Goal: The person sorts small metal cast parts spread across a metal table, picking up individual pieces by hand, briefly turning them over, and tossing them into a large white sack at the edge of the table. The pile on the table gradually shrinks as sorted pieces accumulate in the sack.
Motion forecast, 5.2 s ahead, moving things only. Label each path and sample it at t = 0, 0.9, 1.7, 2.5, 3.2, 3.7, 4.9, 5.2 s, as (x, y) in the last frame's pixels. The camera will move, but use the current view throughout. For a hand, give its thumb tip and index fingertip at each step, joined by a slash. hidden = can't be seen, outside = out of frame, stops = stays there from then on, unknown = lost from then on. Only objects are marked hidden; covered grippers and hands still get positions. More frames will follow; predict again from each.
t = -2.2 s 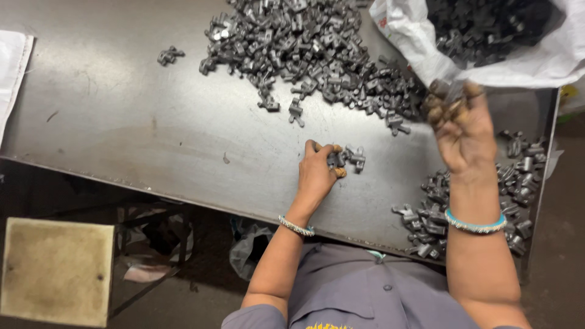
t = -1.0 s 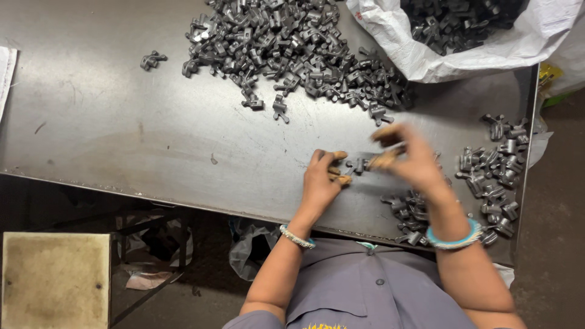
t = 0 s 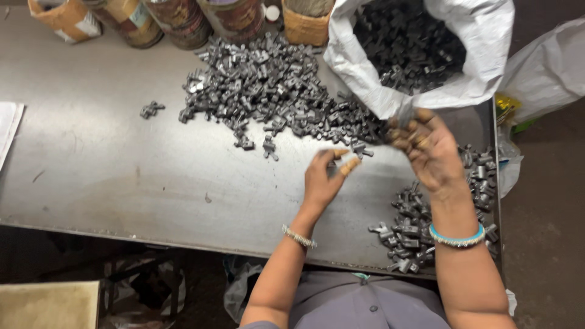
bunch of metal cast parts: (352, 126) (327, 159) (314, 191) (301, 168) stops
small metal cast part: hidden hidden (344, 217) (374, 212) hidden hidden hidden hidden
left hand: (355, 164)/(347, 151) (342, 166)/(338, 139) (330, 253)/(322, 218) (330, 217)/(331, 197) (337, 219)/(334, 200) (327, 211)/(352, 222) (330, 209)/(328, 195) (334, 207)/(329, 194)
right hand: (402, 136)/(402, 121) (347, 196)/(341, 151) (348, 226)/(345, 202) (383, 206)/(365, 200) (356, 240)/(355, 212) (370, 227)/(371, 217) (378, 225)/(371, 210) (366, 222)/(365, 206)

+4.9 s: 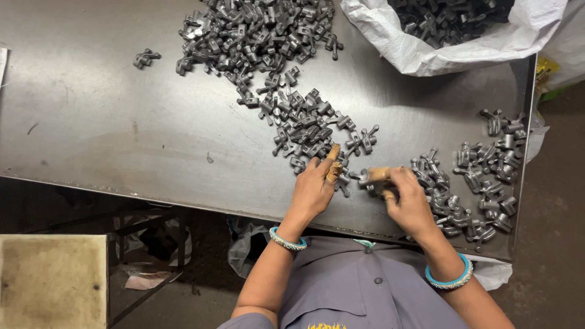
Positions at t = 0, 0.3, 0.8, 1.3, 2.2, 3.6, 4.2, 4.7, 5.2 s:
small metal cast part: (367, 180) (364, 179) (373, 170) (395, 161) hidden hidden hidden hidden hidden
small metal cast part: (368, 139) (368, 139) (368, 139) (368, 139) (368, 139) (380, 172) hidden hidden hidden
small metal cast part: hidden hidden hidden hidden hidden (356, 146) (360, 145) (359, 175) (393, 126)
left hand: (336, 171)/(334, 156) (340, 169)/(335, 156) (341, 172)/(335, 158) (343, 169)/(337, 153) (355, 167)/(355, 136) (350, 176)/(347, 164) (331, 171)/(328, 157) (319, 158)/(346, 164) (306, 160)/(327, 164)
right hand: (385, 191)/(380, 174) (372, 187)/(372, 170) (383, 174)/(375, 163) (406, 165)/(395, 152) (410, 182)/(425, 169) (382, 164)/(379, 154) (359, 153)/(360, 130) (368, 166)/(365, 163) (392, 141)/(394, 124)

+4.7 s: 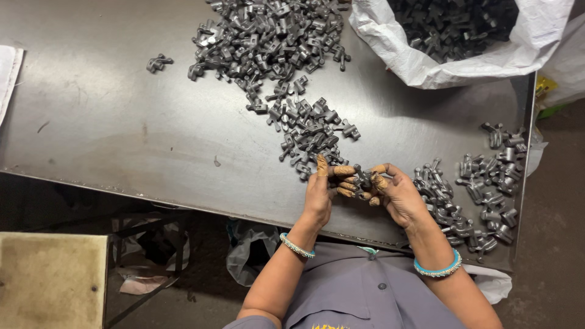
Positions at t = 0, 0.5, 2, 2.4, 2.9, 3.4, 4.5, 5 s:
small metal cast part: (363, 180) (398, 132) hidden hidden hidden hidden hidden hidden
small metal cast part: hidden (345, 189) (425, 80) hidden hidden hidden hidden hidden
small metal cast part: hidden (345, 178) (345, 178) (349, 188) (372, 189) (393, 158) hidden hidden
small metal cast part: hidden hidden hidden hidden (360, 175) (360, 175) (358, 193) hidden
left hand: (323, 162)/(350, 168) (311, 164)/(331, 168) (318, 173)/(321, 157) (323, 175)/(325, 158) (350, 197)/(353, 182) (345, 193)/(339, 186) (349, 183)/(349, 158) (326, 169)/(315, 136)
right hand: (372, 171)/(369, 168) (396, 146)/(399, 130) (419, 137)/(428, 114) (355, 190)/(359, 179) (384, 184)/(383, 177) (391, 164)/(394, 154) (370, 194)/(362, 178) (353, 121)/(364, 96)

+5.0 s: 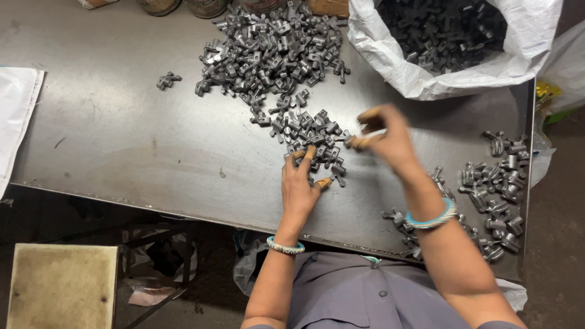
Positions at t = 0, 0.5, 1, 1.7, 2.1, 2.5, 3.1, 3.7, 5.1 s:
small metal cast part: (348, 140) (360, 160) (381, 172) hidden hidden hidden hidden hidden hidden
small metal cast part: hidden (340, 170) (344, 179) (346, 182) (355, 186) (353, 186) (429, 55) hidden hidden
small metal cast part: hidden hidden hidden hidden hidden hidden (351, 184) (367, 170) (473, 40)
small metal cast part: hidden hidden hidden hidden hidden hidden (318, 187) (328, 184) (334, 182)
left hand: (326, 182)/(314, 150) (333, 186)/(329, 160) (339, 200)/(333, 170) (334, 191)/(324, 160) (346, 196)/(343, 185) (335, 179)/(343, 183) (322, 195)/(310, 177) (333, 206)/(324, 171) (332, 199)/(328, 170)
right hand: (350, 136)/(360, 110) (359, 160)/(361, 145) (389, 174)/(384, 160) (349, 183)/(355, 167) (363, 179)/(361, 175) (362, 180)/(360, 185) (382, 157)/(376, 148) (369, 178)/(366, 158) (370, 182)/(375, 154)

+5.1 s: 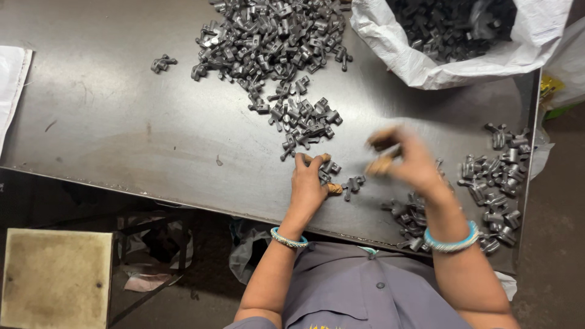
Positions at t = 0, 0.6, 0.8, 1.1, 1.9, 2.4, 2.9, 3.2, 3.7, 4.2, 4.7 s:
bunch of metal cast parts: (306, 121) (306, 121) (306, 121) (306, 121) (306, 121) (306, 121) (310, 121) (310, 122) (317, 136) hidden hidden
small metal cast part: (352, 186) (368, 186) (375, 183) (374, 186) hidden hidden hidden hidden hidden hidden hidden
small metal cast part: (331, 169) (335, 167) (339, 167) (339, 166) (347, 160) (358, 169) hidden hidden hidden hidden hidden
small metal cast part: (324, 178) (329, 177) (333, 176) (333, 176) (335, 186) (335, 186) (336, 190) (345, 183) (360, 179) hidden hidden
small metal cast part: hidden hidden hidden hidden hidden hidden hidden hidden hidden (355, 158) (365, 181)
left hand: (329, 186)/(325, 157) (330, 185)/(329, 155) (335, 184)/(333, 155) (335, 184)/(334, 154) (335, 182)/(320, 151) (345, 177)/(337, 163) (304, 159)/(297, 115) (309, 163)/(301, 122) (320, 175)/(313, 142) (344, 192)/(340, 168) (334, 193)/(331, 169)
right hand: (368, 168)/(374, 139) (375, 191)/(380, 178) (385, 182)/(380, 175) (386, 184)/(375, 182) (345, 164)/(343, 149) (362, 169)/(357, 159) (353, 192)/(324, 176) (350, 191)/(348, 172) (367, 177)/(356, 173) (355, 175)/(352, 141) (363, 192)/(365, 174)

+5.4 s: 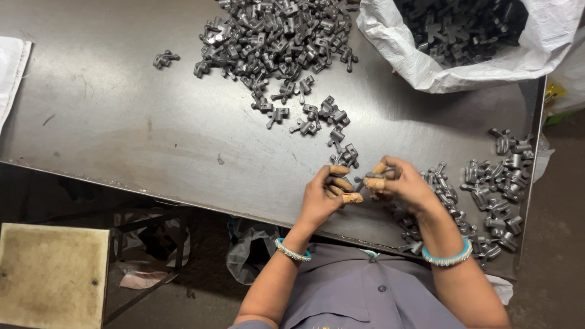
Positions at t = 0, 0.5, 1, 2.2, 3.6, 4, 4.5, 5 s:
small metal cast part: hidden (352, 166) (368, 184) (416, 100) hidden hidden hidden hidden
small metal cast part: hidden hidden (353, 167) (353, 167) (414, 91) hidden hidden hidden
small metal cast part: hidden (346, 193) (346, 193) (346, 193) (346, 193) (350, 184) (367, 181) (389, 149)
handful of metal cast parts: (271, 111) (271, 111) (282, 112) (321, 170) (322, 168) (322, 167) (336, 175) (335, 176)
left hand: (347, 194)/(346, 172) (341, 180)/(328, 147) (308, 131)/(286, 80) (322, 182)/(316, 160) (326, 181)/(318, 150) (323, 183)/(315, 148) (332, 190)/(333, 165) (327, 190)/(327, 165)
right hand: (370, 179)/(372, 173) (354, 171)/(344, 144) (369, 201)/(369, 175) (399, 147)/(404, 123) (395, 147)/(404, 127) (344, 197)/(351, 176) (374, 177)/(373, 176) (399, 154)/(402, 144)

